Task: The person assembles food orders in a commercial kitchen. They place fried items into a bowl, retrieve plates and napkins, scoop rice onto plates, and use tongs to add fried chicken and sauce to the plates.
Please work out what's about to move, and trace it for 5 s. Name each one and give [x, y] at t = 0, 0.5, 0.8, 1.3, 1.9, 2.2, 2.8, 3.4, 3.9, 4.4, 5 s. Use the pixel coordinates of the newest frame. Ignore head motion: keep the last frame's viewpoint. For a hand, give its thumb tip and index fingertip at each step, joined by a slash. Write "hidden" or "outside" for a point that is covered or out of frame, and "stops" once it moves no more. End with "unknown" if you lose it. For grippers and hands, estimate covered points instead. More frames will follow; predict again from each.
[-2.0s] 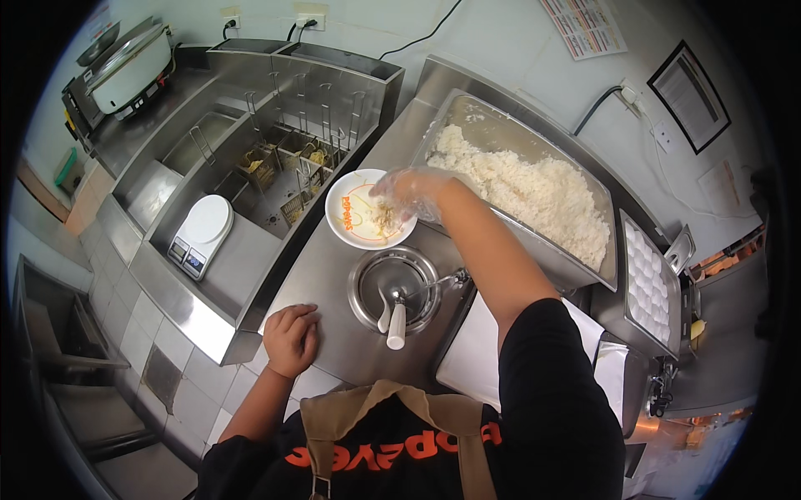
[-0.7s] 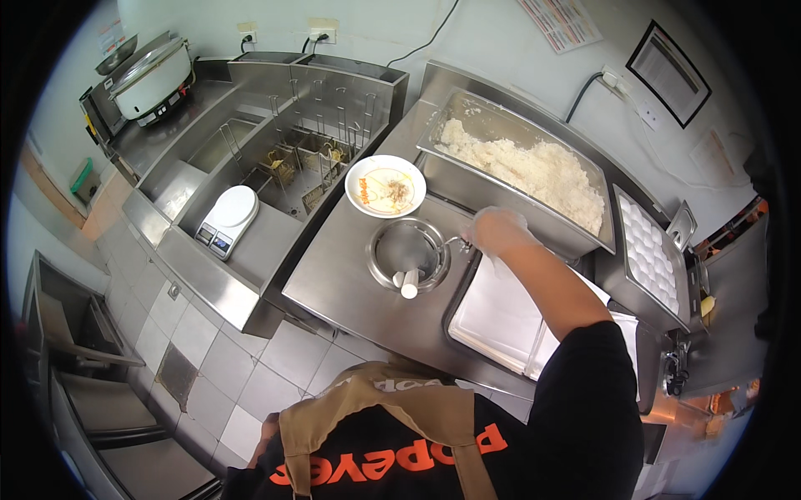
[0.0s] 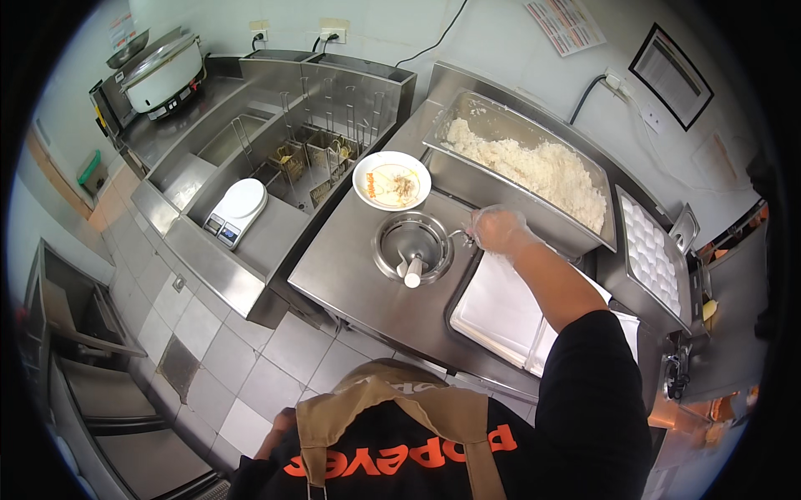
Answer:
left hand: [304, 416]/[301, 415] [329, 448]/[326, 444] [322, 443]/[322, 442] [306, 419]/[306, 421] [477, 408]/[473, 405] [627, 478]/[615, 497] outside [677, 467]/[679, 464] [681, 476]/[680, 475] [663, 464]/[661, 464] [677, 464]/[676, 462]
right hand: [472, 232]/[482, 229] [471, 226]/[478, 228] [483, 241]/[480, 232] [474, 246]/[473, 243] outside outside unknown

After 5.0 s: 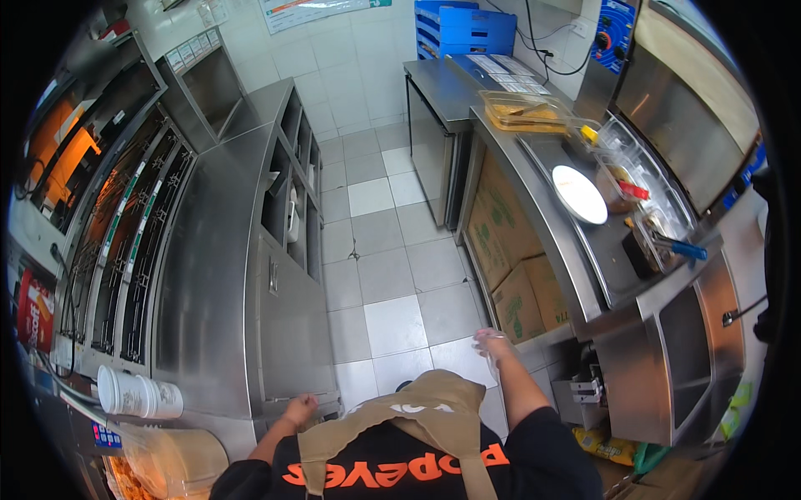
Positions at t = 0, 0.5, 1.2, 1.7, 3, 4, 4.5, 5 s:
left hand: [318, 403]/[315, 403] [342, 402]/[343, 403] outside outside [368, 329]/[369, 330] [303, 154]/[293, 146] [244, 152]/[230, 157] [237, 155]/[229, 159]
right hand: [477, 340]/[474, 337] [463, 321]/[461, 324] [356, 392]/[361, 382] [337, 401]/[338, 392] [436, 257]/[437, 262] [382, 219]/[379, 225] [367, 214]/[361, 218] [362, 212]/[356, 215]

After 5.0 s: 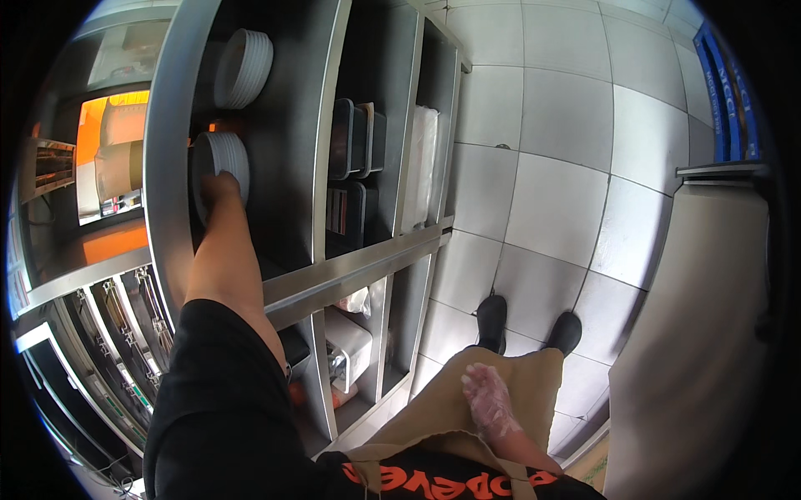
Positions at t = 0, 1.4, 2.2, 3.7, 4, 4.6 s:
large white Popeyes plate: hidden hidden [391, 309] outside outside outside
left hand: [222, 173]/[214, 179] [407, 464]/[404, 460] [408, 474]/[412, 462] outside outside outside
right hand: [493, 369]/[479, 368] [339, 93]/[355, 82] [397, 351]/[404, 341] [316, 497]/[310, 490] outside unknown

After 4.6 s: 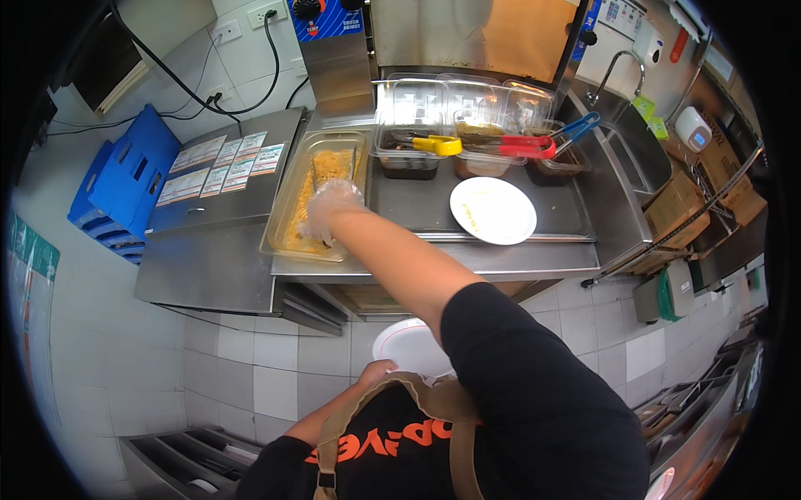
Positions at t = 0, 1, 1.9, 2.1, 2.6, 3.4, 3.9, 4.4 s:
large white Popeyes plate: [413, 349] [573, 376] [688, 434] [680, 451] [680, 462] [678, 486] [673, 481] [679, 473]
metal tongs with brown handle: [314, 185] [694, 394] hidden hidden hidden hidden outside hidden
golden fried chicken piece: hidden hidden hidden hidden hidden hidden [655, 476] [666, 464]
left hand: [395, 368]/[398, 367] [556, 369]/[552, 369] [693, 417]/[689, 421] [686, 433]/[682, 438] [688, 445]/[682, 451] [689, 466]/[680, 475] [687, 458]/[678, 467] [691, 449]/[683, 458]
right hand: [319, 229]/[329, 219] [679, 425]/[681, 407] unknown

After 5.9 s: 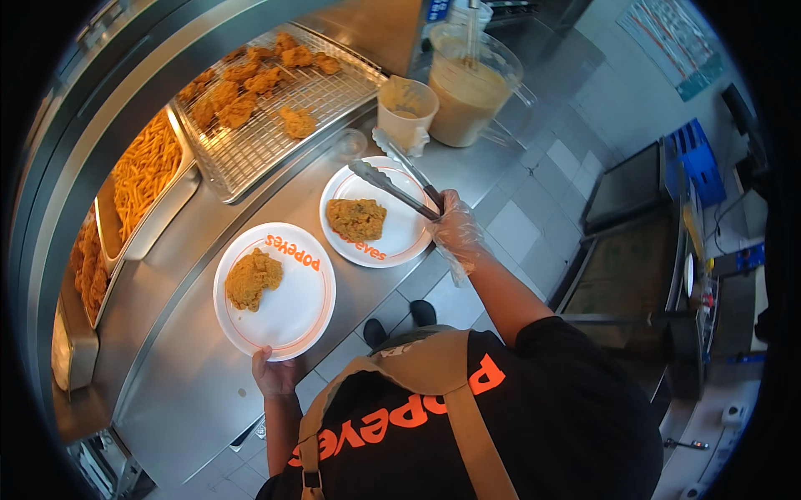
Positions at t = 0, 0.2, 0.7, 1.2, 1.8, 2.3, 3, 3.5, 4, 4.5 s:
large white Popeyes plate: [274, 291] [282, 291] [384, 265] [590, 188] [676, 193] [685, 216] [695, 227] stops
large white Popeyes plate: [378, 212] [395, 228] [474, 242] [622, 247] [680, 256] [684, 257] [686, 253] [686, 253] [685, 256] [686, 264]
metal tongs with brown handle: [400, 181] [446, 192] [551, 224] [663, 276] [710, 285] [716, 284] [712, 284] [702, 267] [700, 271] [711, 281]
golden fried chicken piece: [253, 279] [258, 273] [342, 233] [560, 165] [673, 182] [689, 215] [690, 223] stops
darker fried chicken piece: [357, 219] [372, 223] [451, 231] [631, 238] [689, 264] [692, 267] [692, 263] [691, 265] [685, 271] [699, 289]
left hand: [265, 346]/[266, 328] [269, 350]/[269, 328] [341, 337]/[332, 301] [541, 195]/[533, 180] [661, 181]/[657, 181] [677, 204]/[673, 207] [687, 223]/[684, 235] [687, 225]/[685, 238] [688, 229]/[684, 243] [688, 236]/[684, 249]
right hand: [430, 218]/[442, 205] [445, 241]/[457, 226] [518, 263]/[513, 254] [632, 281]/[624, 281] [688, 279]/[685, 284] [697, 276]/[693, 285] [695, 270]/[689, 285] [691, 277]/[702, 293] [694, 284]/[698, 298] [705, 293]/[707, 306]

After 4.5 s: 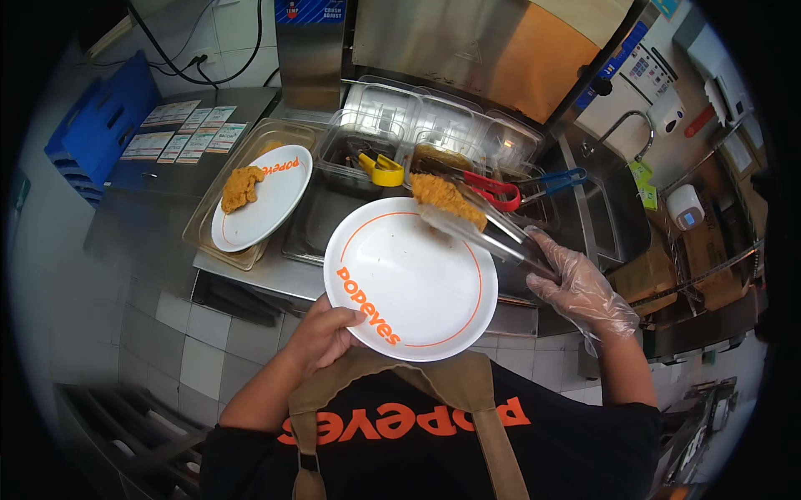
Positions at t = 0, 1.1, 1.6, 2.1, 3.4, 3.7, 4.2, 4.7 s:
large white Popeyes plate: [411, 279] [254, 338] [272, 321] [325, 303] [304, 311] [309, 310] [309, 308] [310, 303]
metal tongs with brown handle: [494, 234] [279, 137] [301, 130] stops
red-handled tongs: [489, 190] hidden [465, 187] [491, 176] [469, 175] [482, 168] [506, 156] [512, 162]
darker fried chicken piece: [447, 201] hidden [448, 161] [474, 156] [441, 170] [435, 168] [441, 167] [443, 167]
left hand: [359, 317]/[369, 282] [219, 407]/[220, 365] [211, 382]/[224, 336] [249, 352]/[267, 310] [246, 370]/[257, 330] [246, 366]/[262, 328] [245, 360]/[262, 322] [240, 351]/[261, 310]
right hand: [534, 280]/[533, 233] [313, 132]/[324, 120] [478, 209]/[487, 175] [518, 178]/[525, 175] [503, 183]/[492, 173] [479, 193]/[476, 187] [479, 184]/[479, 184] [476, 189]/[472, 183]

